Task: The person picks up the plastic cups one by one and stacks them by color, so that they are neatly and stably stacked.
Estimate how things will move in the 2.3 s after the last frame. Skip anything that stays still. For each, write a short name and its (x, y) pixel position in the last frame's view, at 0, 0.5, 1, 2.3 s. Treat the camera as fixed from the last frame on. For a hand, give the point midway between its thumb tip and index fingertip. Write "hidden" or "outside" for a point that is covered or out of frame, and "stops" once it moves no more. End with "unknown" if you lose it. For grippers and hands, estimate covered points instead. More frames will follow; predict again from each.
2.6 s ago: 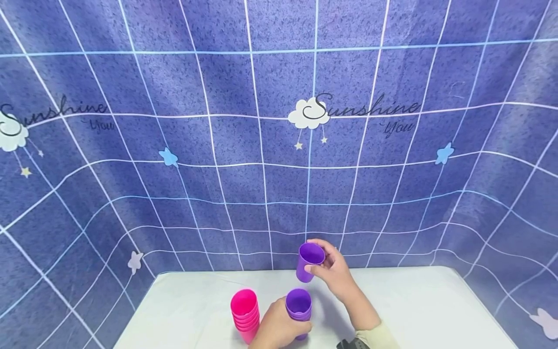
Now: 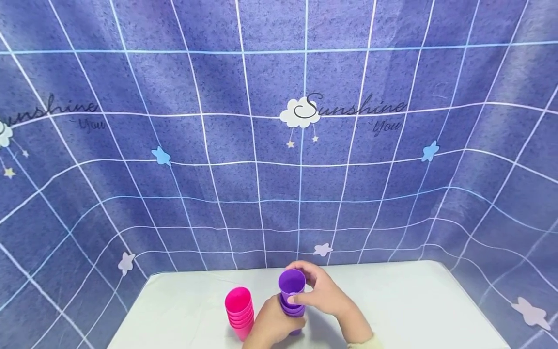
right hand: (282, 285) (284, 288) (283, 295) (285, 301)

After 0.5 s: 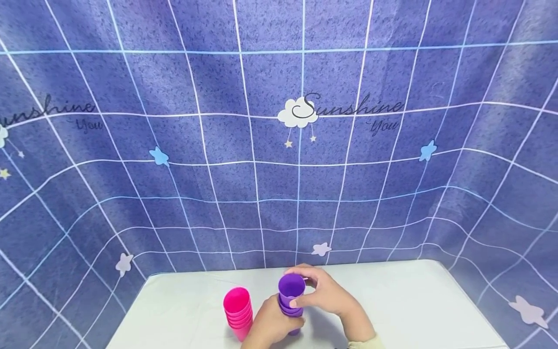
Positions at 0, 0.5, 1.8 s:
right hand: (283, 288) (282, 294) (283, 301)

